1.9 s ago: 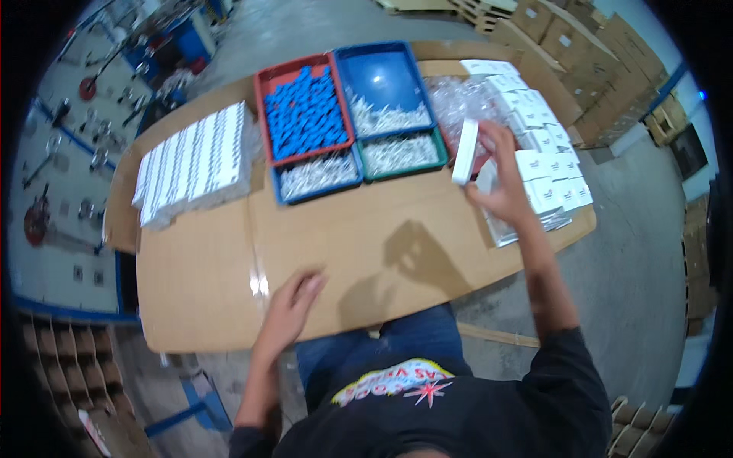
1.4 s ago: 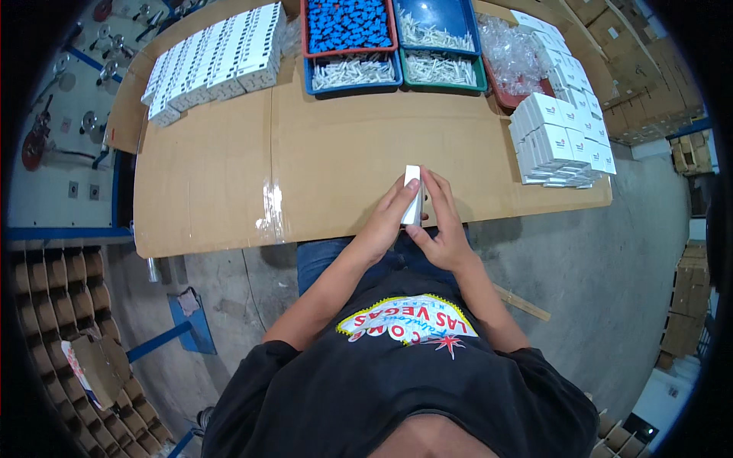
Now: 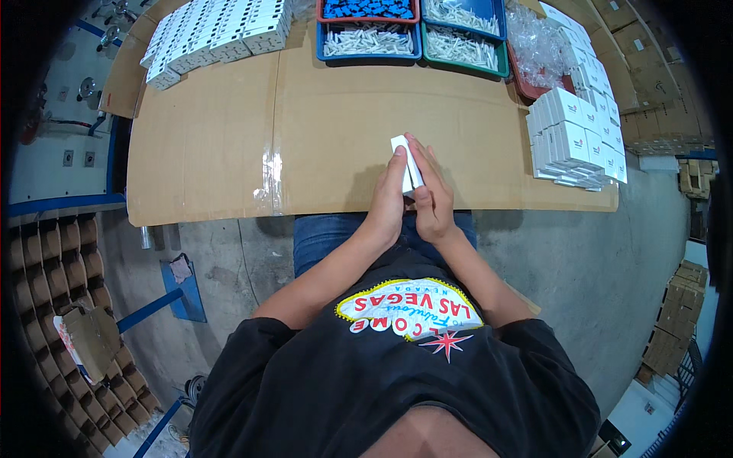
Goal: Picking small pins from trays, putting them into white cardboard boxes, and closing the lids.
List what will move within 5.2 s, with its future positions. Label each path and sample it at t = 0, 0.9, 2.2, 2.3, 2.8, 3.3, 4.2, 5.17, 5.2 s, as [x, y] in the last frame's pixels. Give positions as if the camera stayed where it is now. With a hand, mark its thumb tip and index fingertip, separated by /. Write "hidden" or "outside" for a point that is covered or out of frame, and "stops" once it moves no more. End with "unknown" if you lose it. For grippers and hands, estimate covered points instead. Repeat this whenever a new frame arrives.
white square box base: [404, 167] [404, 161] [396, 163] [398, 165] [394, 184] [368, 166] [388, 151] [389, 163] [389, 163]
white square lid: [413, 165] [413, 159] [407, 160] [408, 161] [409, 177] [377, 160] [397, 153] [397, 164] [398, 164]
left hand: [401, 151]/[416, 155] [411, 173]/[400, 133] [418, 199]/[397, 131] [417, 188]/[395, 133] [399, 206]/[392, 146] [339, 136]/[380, 130] [385, 160]/[381, 127] [384, 154]/[409, 156] [383, 154]/[409, 156]
right hand: [425, 189]/[415, 145] [413, 183]/[416, 144] [410, 157]/[399, 149] [409, 160]/[394, 153] [411, 185]/[397, 160] [391, 198]/[392, 159] [393, 170]/[403, 137] [388, 184]/[397, 142] [388, 185]/[397, 143]

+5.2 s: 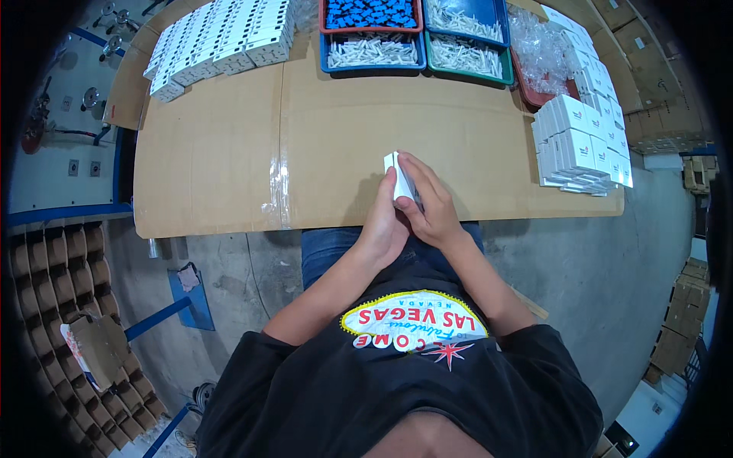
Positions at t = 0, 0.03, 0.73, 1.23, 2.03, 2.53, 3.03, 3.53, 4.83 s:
white square box base: [396, 177] [396, 178] [403, 181] [388, 173] [374, 178] [374, 177] [387, 189] [366, 165] [365, 152]
white square lid: [404, 179] [405, 179] [414, 178] [398, 172] [386, 173] [381, 174] [395, 168] [438, 173] [436, 150]
left hand: [390, 169]/[416, 170] [389, 168]/[415, 169] [394, 172]/[417, 170] [396, 191]/[381, 143] [350, 163]/[387, 160] [365, 163]/[394, 165] [364, 171]/[393, 169] [381, 178]/[347, 145] [372, 175]/[344, 139]
right hand: [395, 199]/[404, 157] [395, 200]/[403, 157] [414, 195]/[414, 157] [393, 207]/[401, 158] [395, 207]/[401, 174] [391, 197]/[387, 170] [407, 189]/[402, 165] [446, 147]/[446, 148] [440, 172]/[446, 157]

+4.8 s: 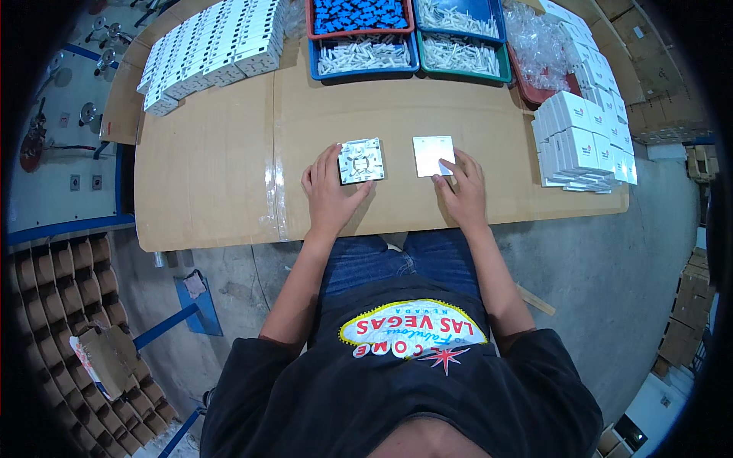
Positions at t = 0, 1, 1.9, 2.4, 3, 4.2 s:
small clear plastic bag: hidden hidden [566, 27] [465, 120] [366, 157] [401, 186]
left hand: [370, 184]/[340, 148] [366, 194]/[334, 154] [360, 191]/[334, 156] [432, 117]/[435, 115] [347, 135]/[363, 148] [396, 183]/[393, 174]
right hand: [439, 178]/[445, 162] [575, 39]/[572, 39] [571, 23]/[572, 25] [489, 128]/[485, 102] [446, 147]/[440, 149] [412, 166]/[405, 175]

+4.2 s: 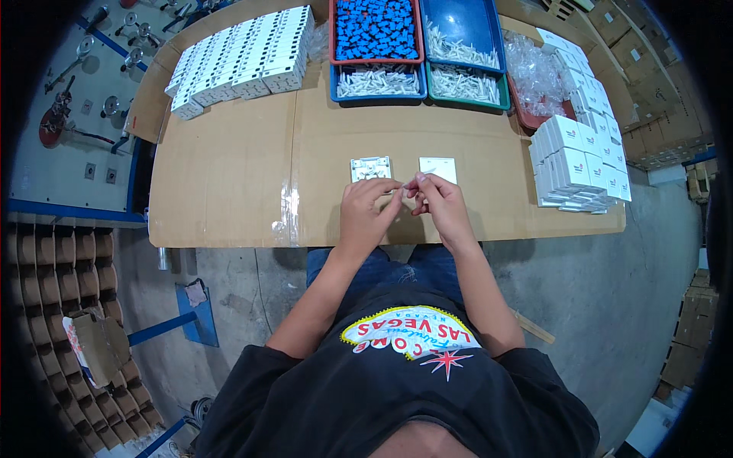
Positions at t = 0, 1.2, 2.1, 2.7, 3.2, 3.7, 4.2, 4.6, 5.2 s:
small clear plastic bag: [404, 197] [397, 202] [389, 224] [389, 210] [391, 206] [334, 187] [338, 193] stops
left hand: [400, 194]/[397, 186] [393, 182]/[385, 173] [393, 205]/[392, 201] [396, 209]/[390, 185] [400, 211]/[396, 188] [345, 185]/[335, 171] [347, 191]/[339, 179] stops
right hand: [415, 179]/[408, 188] [413, 193]/[407, 188] [405, 220]/[400, 218] [407, 212]/[405, 213] [424, 190]/[417, 193] [470, 110]/[469, 107] [457, 49]/[459, 52] [455, 52]/[450, 49] [460, 47]/[456, 45]

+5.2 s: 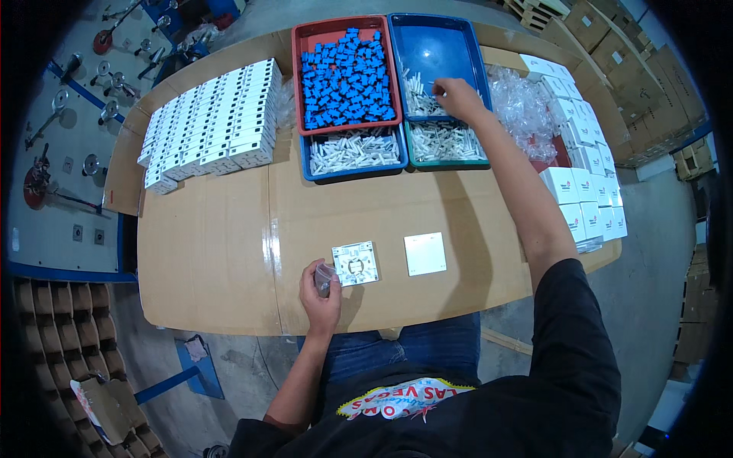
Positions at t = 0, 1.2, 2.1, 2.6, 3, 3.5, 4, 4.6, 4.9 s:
small clear plastic bag: [324, 278] [323, 276] [331, 275] [326, 279] [317, 290] [328, 277] [347, 291] [352, 288] [357, 288]
small white pin: hidden hidden hidden hidden hidden hidden hidden [414, 196] [354, 274]
left hand: [333, 277]/[323, 263] [333, 274]/[321, 260] [346, 273]/[327, 255] [323, 280]/[329, 258] [292, 286]/[325, 260] [301, 273]/[333, 253] [324, 274]/[358, 269] [331, 269]/[365, 266] [338, 274]/[369, 271]
right hand: [441, 92]/[436, 90] [438, 106]/[442, 97] [353, 251]/[352, 243] [355, 259]/[350, 256] [346, 297]/[343, 294] [386, 248]/[382, 246] [446, 140]/[445, 137] [421, 191]/[419, 191] [360, 275]/[359, 272]

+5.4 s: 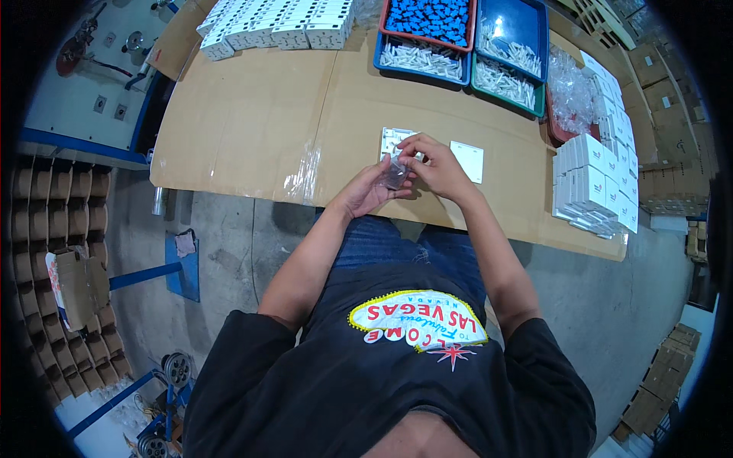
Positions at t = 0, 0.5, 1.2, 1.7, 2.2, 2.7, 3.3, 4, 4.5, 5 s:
small white pin: hidden hidden hidden hidden [417, 123] [396, 157] hidden hidden hidden hidden
right hand: [403, 159]/[402, 156] [393, 162]/[390, 168] [444, 77]/[441, 73] [430, 61]/[432, 60] [424, 119]/[421, 120] [404, 162]/[404, 158] [384, 163]/[390, 165] [489, 89]/[486, 88] [521, 66]/[523, 68] [527, 62]/[527, 60]

